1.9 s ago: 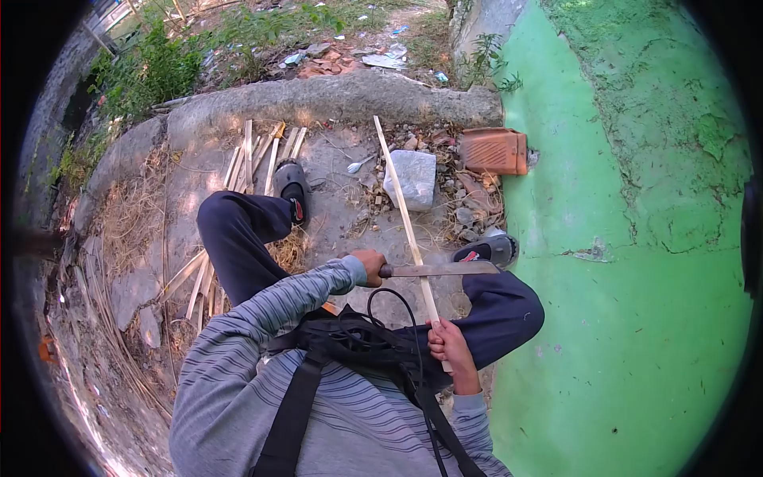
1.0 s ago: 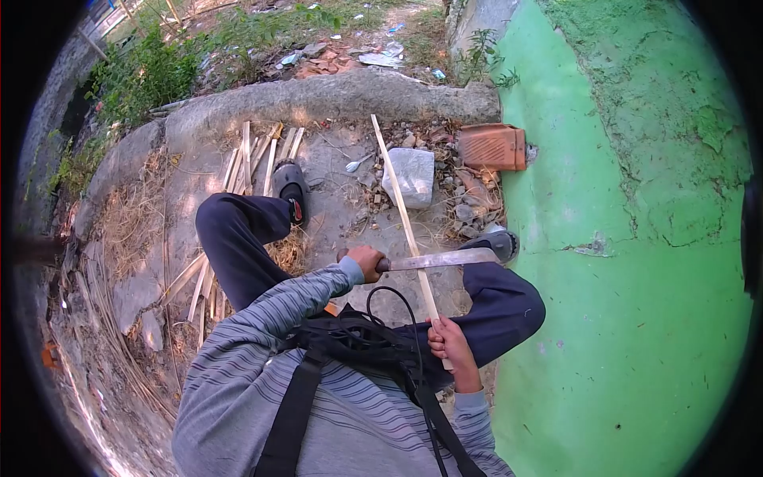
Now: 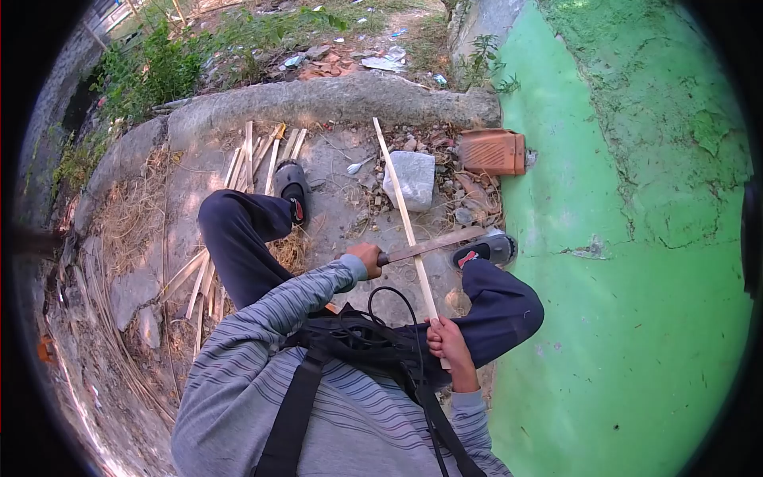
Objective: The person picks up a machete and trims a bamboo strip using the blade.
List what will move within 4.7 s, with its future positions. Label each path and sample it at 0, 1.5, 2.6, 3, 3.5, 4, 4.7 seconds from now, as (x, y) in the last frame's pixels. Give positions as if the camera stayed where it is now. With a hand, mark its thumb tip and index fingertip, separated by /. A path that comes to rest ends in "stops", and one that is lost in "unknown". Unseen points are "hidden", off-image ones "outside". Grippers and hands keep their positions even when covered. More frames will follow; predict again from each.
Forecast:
machete: (421, 248) (425, 254) (427, 272) (424, 265) (421, 249) (398, 219) (370, 194)
left hand: (375, 270)/(378, 264) (373, 274)/(375, 269) (371, 277)/(374, 271) (368, 270)/(371, 263) (367, 259)/(368, 252) (359, 240)/(355, 231) (347, 223)/(338, 215)
right hand: (433, 321)/(427, 323) (437, 321)/(430, 323) (437, 320)/(430, 322) (438, 320)/(430, 322) (436, 324)/(429, 325) (442, 332)/(433, 332) (442, 340)/(432, 339)

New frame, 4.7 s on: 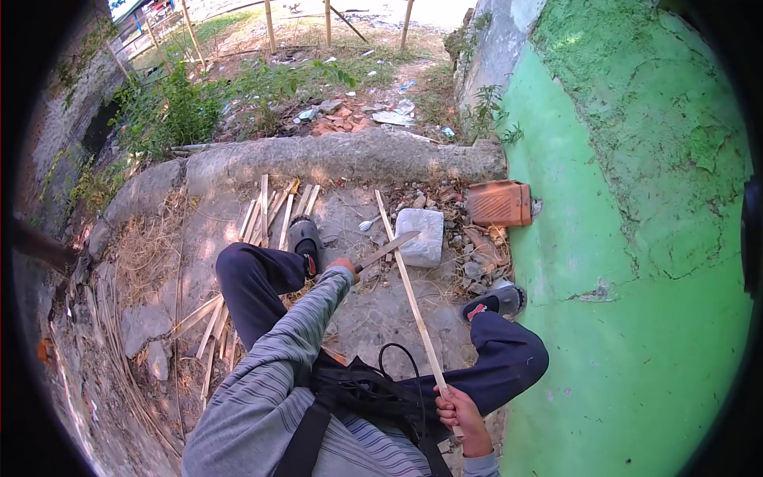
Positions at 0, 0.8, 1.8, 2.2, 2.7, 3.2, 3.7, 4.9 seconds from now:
machete: (379, 253) (433, 319) (440, 322) (420, 299) (412, 284) (412, 282) (400, 270) (422, 294)
left hand: (358, 280)/(348, 273) (379, 331)/(382, 324) (384, 337)/(387, 327) (378, 327)/(378, 318) (374, 312)/(373, 305) (372, 308)/(369, 301) (370, 298)/(368, 291) (377, 315)/(375, 307)
right hand: (445, 392)/(436, 391) (457, 382)/(446, 381) (446, 370)/(437, 369) (447, 366)/(437, 365) (443, 376)/(434, 375) (439, 378)/(430, 379) (453, 385)/(443, 384) (459, 393)/(452, 394)

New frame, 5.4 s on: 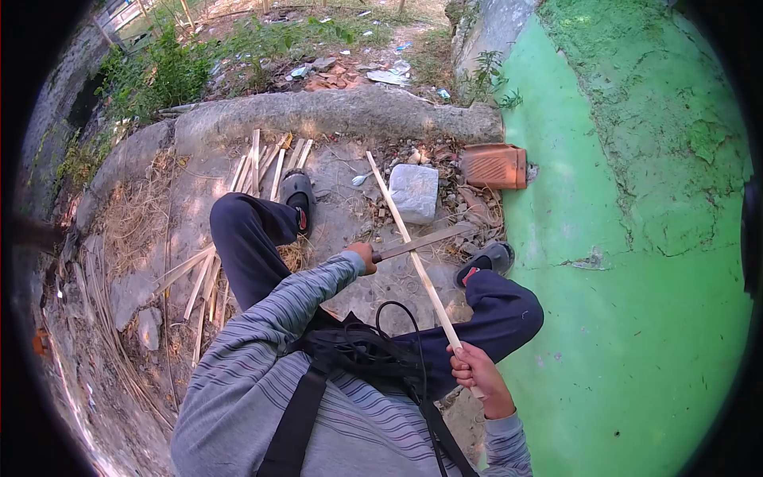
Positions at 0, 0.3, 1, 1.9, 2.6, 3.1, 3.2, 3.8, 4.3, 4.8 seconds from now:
machete: (412, 244) (408, 236) (411, 231) (406, 202) (418, 208) (421, 210) (406, 208) (415, 207) (433, 216) (427, 215)
long bamboo strip: (421, 271) (424, 273) (432, 265) (431, 229) (435, 218) (444, 225) (444, 229) (441, 229) (448, 232) (447, 231)
left hand: (369, 267)/(367, 258) (365, 262)/(363, 256) (370, 257)/(366, 251) (369, 236)/(363, 233) (373, 251)/(371, 247) (384, 256)/(378, 252) (378, 252)/(372, 249) (384, 255)/(377, 252) (394, 264)/(387, 260) (388, 260)/(379, 256)
right hand: (460, 350)/(452, 351) (469, 352)/(459, 352) (493, 345)/(472, 335) (508, 279)/(500, 261) (554, 260)/(544, 251) (564, 260)/(555, 252) (562, 265)/(554, 257) (551, 266)/(549, 255) (565, 268)/(564, 266) (561, 271)/(560, 276)

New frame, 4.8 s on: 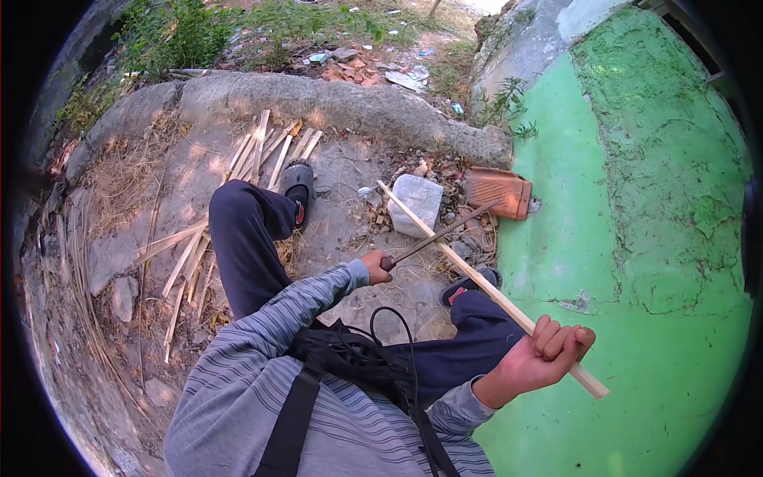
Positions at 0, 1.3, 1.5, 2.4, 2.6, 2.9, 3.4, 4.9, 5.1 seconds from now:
machete: (435, 237) (454, 257) (457, 257) (479, 273) (490, 259) (512, 244) (510, 243) (514, 252) (490, 246)
long bamboo strip: (477, 277) (559, 320) (542, 336) (569, 351) (594, 312) (612, 277) (604, 283) (588, 284) (588, 288)
left hand: (389, 276)/(380, 270) (397, 291)/(390, 283) (396, 293)/(388, 285) (422, 312)/(416, 304) (436, 303)/(428, 296) (459, 291)/(450, 283) (455, 305)/(450, 297) (449, 296)/(438, 290) (436, 287)/(427, 281)
right hand: (573, 332)/(572, 337) (657, 413)/(643, 430) (658, 428)/(644, 445) (669, 419)/(652, 436) (709, 344)/(700, 360) (729, 277)/(725, 287) (728, 290)/(718, 307) (724, 301)/(715, 327) (725, 306)/(713, 332)

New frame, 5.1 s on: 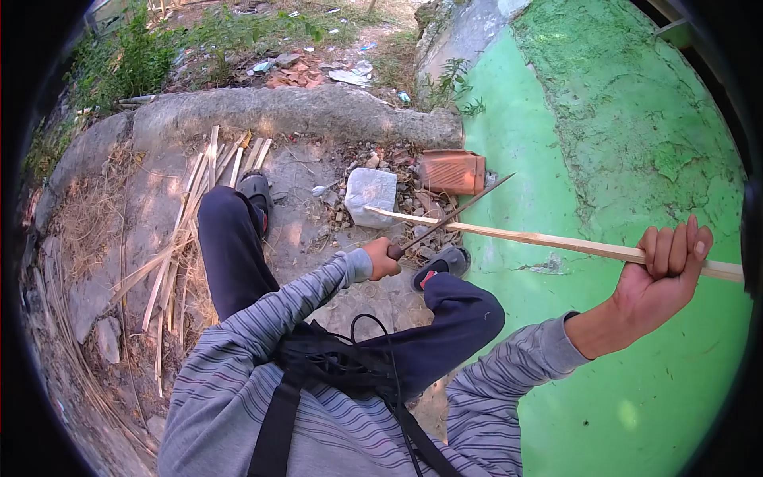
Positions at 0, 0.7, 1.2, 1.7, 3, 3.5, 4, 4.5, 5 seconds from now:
machete: (445, 221) (444, 221) (438, 220) (422, 220) (393, 224) (364, 228) (365, 231) (366, 223) (377, 226)
long bamboo strip: (542, 240) (531, 241) (535, 254) (532, 251) (525, 252) (518, 272) (508, 273) (504, 277) (522, 282)
left hand: (398, 269)/(388, 265) (400, 267)/(389, 263) (401, 264)/(392, 263) (390, 259)/(382, 257) (364, 264)/(357, 264) (345, 264)/(340, 262) (348, 265)/(342, 263) (346, 262)/(341, 261) (352, 265)/(348, 261)
right hand: (699, 234)/(692, 262) (694, 249)/(688, 265) (696, 259)/(687, 282) (692, 266)/(687, 274) (686, 276)/(680, 293) (673, 331)/(657, 359) (655, 349)/(639, 383) (652, 356)/(635, 390) (651, 360)/(646, 382)

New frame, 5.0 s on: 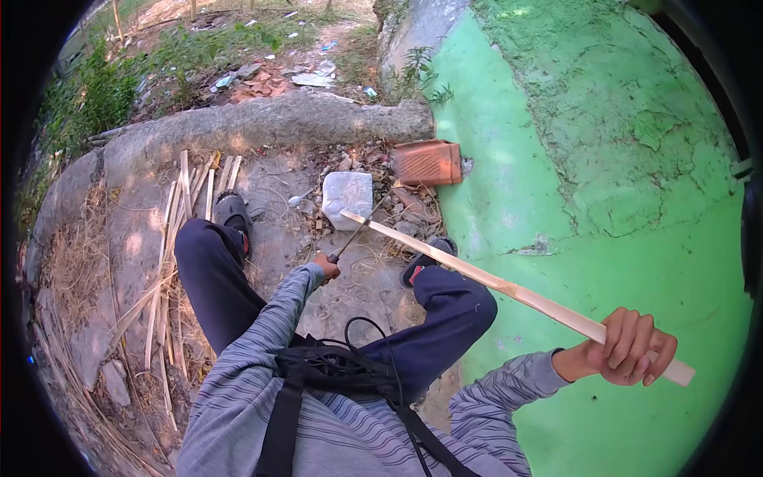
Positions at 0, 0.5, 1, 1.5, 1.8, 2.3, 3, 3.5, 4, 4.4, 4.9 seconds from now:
machete: (356, 231) (352, 220) (396, 195) (412, 203) (362, 187) (330, 194) (375, 228) (399, 245) (392, 238) (389, 245) (384, 248)
long bamboo strip: (507, 287) (547, 292) (564, 310) (568, 306) (494, 277) (419, 265) (426, 290) (429, 294) (441, 291) (414, 288) (402, 299)
left hand: (337, 274)/(332, 271) (337, 267)/(331, 267) (355, 284)/(343, 285) (367, 308)/(351, 307) (341, 303)/(325, 299) (319, 298)/(305, 293) (334, 322)/(323, 317) (345, 332)/(330, 329) (343, 326)/(333, 325) (341, 325)/(339, 314) (343, 325)/(344, 301)
right hand: (648, 357)/(644, 376) (673, 324)/(672, 319) (674, 369)/(676, 333) (699, 347)/(679, 326) (656, 333)/(618, 314) (585, 338)/(522, 309) (569, 367)/(508, 336) (565, 374)/(509, 341) (570, 365)/(515, 334) (569, 368)/(511, 339) (564, 376)/(508, 345)

